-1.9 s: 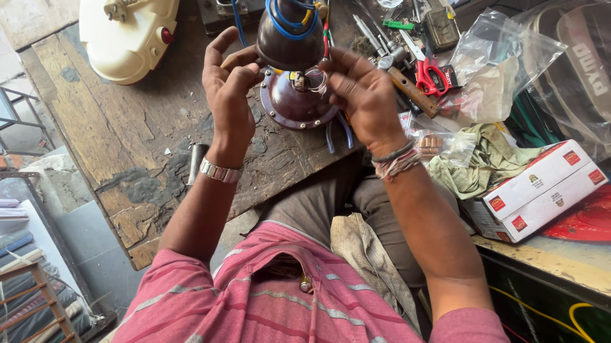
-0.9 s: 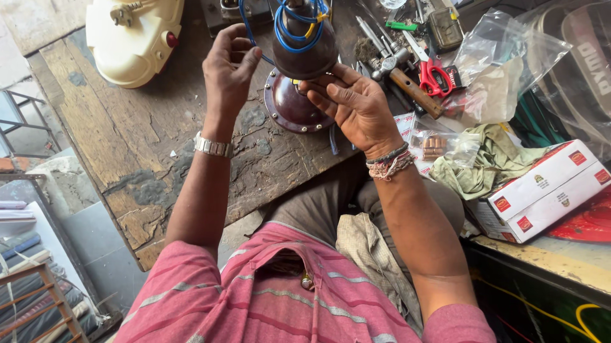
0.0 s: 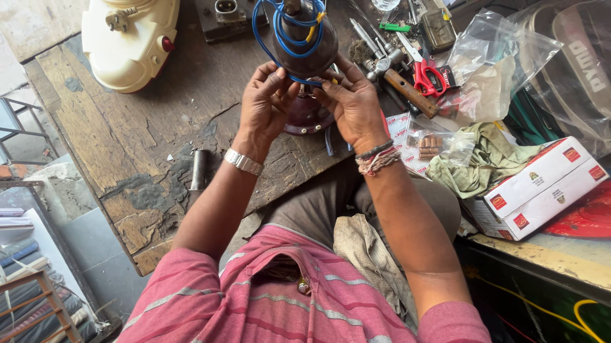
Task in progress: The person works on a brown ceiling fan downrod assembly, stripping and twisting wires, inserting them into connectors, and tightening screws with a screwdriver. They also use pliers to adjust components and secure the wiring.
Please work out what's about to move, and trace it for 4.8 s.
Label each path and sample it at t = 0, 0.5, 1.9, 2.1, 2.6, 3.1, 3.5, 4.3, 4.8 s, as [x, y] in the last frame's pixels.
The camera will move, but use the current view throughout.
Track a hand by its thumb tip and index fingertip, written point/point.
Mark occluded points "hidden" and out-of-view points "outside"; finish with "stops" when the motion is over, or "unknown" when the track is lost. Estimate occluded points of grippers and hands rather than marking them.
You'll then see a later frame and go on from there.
brown ceiling fan downrod assembly: [303, 67] [305, 69] [300, 76] [296, 79] [301, 66] stops
left hand: [279, 69]/[276, 61] [286, 74]/[287, 68] [277, 96]/[273, 79] [276, 89]/[275, 73] [279, 84]/[272, 74] [275, 78]/[278, 80] [279, 81]/[280, 75] [292, 71]/[295, 69] [288, 78]/[289, 75]
right hand: [326, 84]/[332, 54] [334, 73]/[330, 71] [323, 90]/[326, 69] [325, 91]/[324, 61] [334, 80]/[330, 46] [343, 76]/[336, 47] [348, 73]/[341, 44] [361, 65]/[346, 43] [363, 62]/[346, 43]

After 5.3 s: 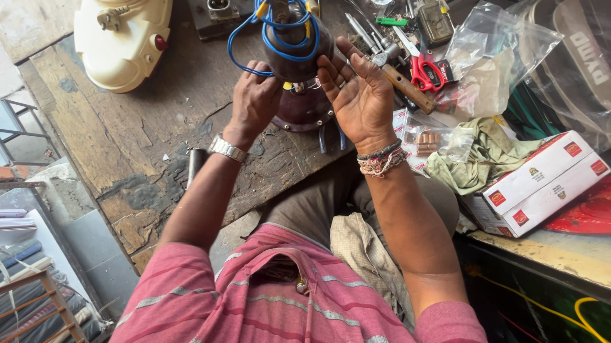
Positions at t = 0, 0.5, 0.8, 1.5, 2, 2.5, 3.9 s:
blue wire with yellow tape: [268, 38] [268, 38] [267, 35] [265, 37] [269, 39] [263, 44] [253, 48]
left hand: [281, 81]/[281, 81] [281, 87]/[284, 82] [278, 79]/[278, 76] [288, 73]/[290, 78] [282, 84]/[286, 87] [289, 92]/[290, 94] [296, 93]/[297, 95]
right hand: [359, 58]/[341, 41] [360, 59]/[342, 43] [360, 58]/[340, 44] [362, 59]/[341, 45] [352, 61]/[342, 47] [302, 107]/[306, 97] [306, 103]/[310, 100]

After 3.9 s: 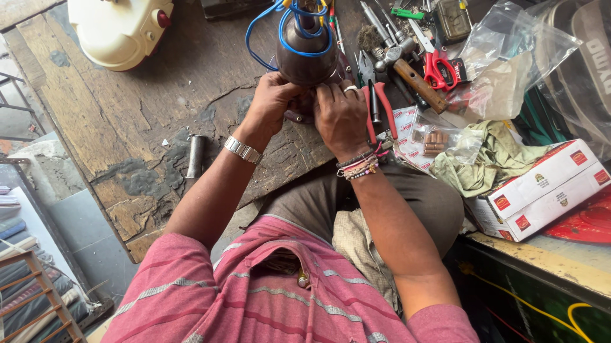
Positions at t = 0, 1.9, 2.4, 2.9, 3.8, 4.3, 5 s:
blue wire with yellow tape: [283, 32] hidden hidden [294, 12] [263, 31] [285, 10] [285, 10]
right hand: [317, 93]/[321, 91] [305, 86]/[304, 92] [306, 86]/[304, 90] [302, 87]/[300, 96] [304, 85]/[301, 93] [307, 83]/[302, 86] [309, 88]/[304, 92]

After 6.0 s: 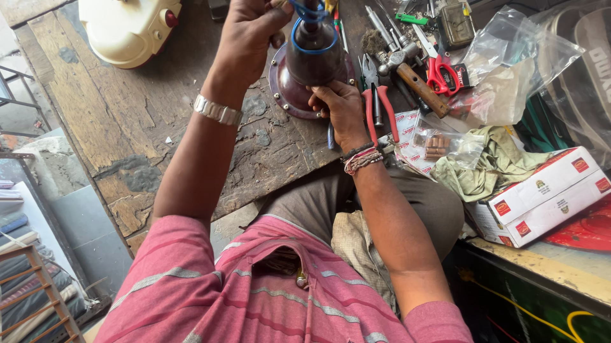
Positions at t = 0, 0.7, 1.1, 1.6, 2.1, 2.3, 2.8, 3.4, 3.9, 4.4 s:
blue wire with yellow tape: [307, 17] [288, 30] [302, 32] [309, 23] [313, 23] [315, 25] [318, 22] [305, 23] [300, 16] [282, 41]
left hand: [288, 6]/[290, 8] [278, 1]/[276, 7] outside/[290, 7] outside outside outside/[301, 8] [302, 2]/[307, 3] [284, 1]/outside [304, 26]/[289, 25] [328, 75]/[285, 22]

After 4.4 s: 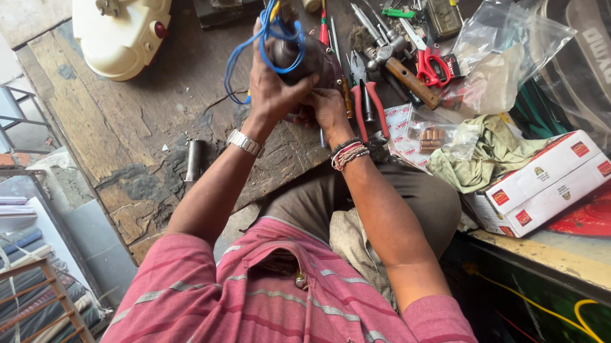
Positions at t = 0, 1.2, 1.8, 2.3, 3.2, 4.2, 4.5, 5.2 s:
blue wire with yellow tape: [265, 46] [260, 29] stops
left hand: [314, 76]/[267, 26] [273, 87]/[276, 54] [299, 88]/[297, 84] [290, 86]/[292, 83] [284, 89]/[289, 80] [293, 89]/[293, 84] [294, 90]/[298, 80] [295, 97]/[307, 80]
right hand: [305, 90]/[299, 102] [301, 94]/[303, 93] [309, 91]/[312, 92] [307, 95]/[297, 80] [302, 89]/[298, 77] [306, 92]/[307, 80] [309, 83]/[307, 71] [313, 71]/[313, 72]

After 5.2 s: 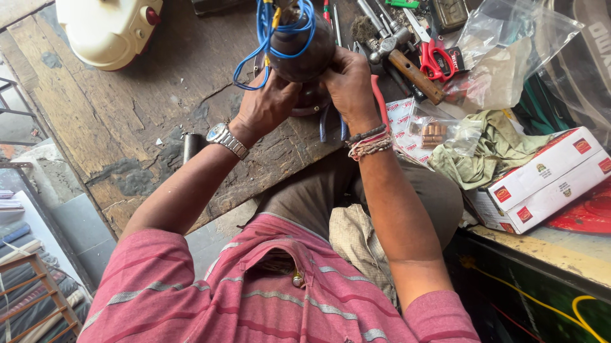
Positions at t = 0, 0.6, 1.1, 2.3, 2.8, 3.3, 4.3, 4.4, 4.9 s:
brown ceiling fan downrod assembly: [301, 57] [296, 54] [298, 53] [301, 50] [295, 51] [272, 48] [260, 44] stops
red-handled pliers: [375, 86] [375, 86] [375, 86] [362, 82] [383, 74] stops
green-handled screwdriver: hidden hidden hidden hidden hidden [338, 39] [336, 31] [336, 30] [330, 26]
left hand: [294, 89]/[306, 72] [287, 81]/[293, 63] [291, 79]/[294, 66] [293, 67]/[296, 52] [291, 70]/[295, 55] [270, 66]/[270, 61] [259, 67]/[261, 54] stops
right hand: [313, 63]/[313, 63] [303, 54]/[306, 57] [307, 53]/[310, 57] [353, 81]/[361, 82] [354, 76]/[358, 68] [334, 74]/[329, 53] [336, 41]/[334, 42] [335, 38]/[336, 36] [336, 31]/[337, 21]

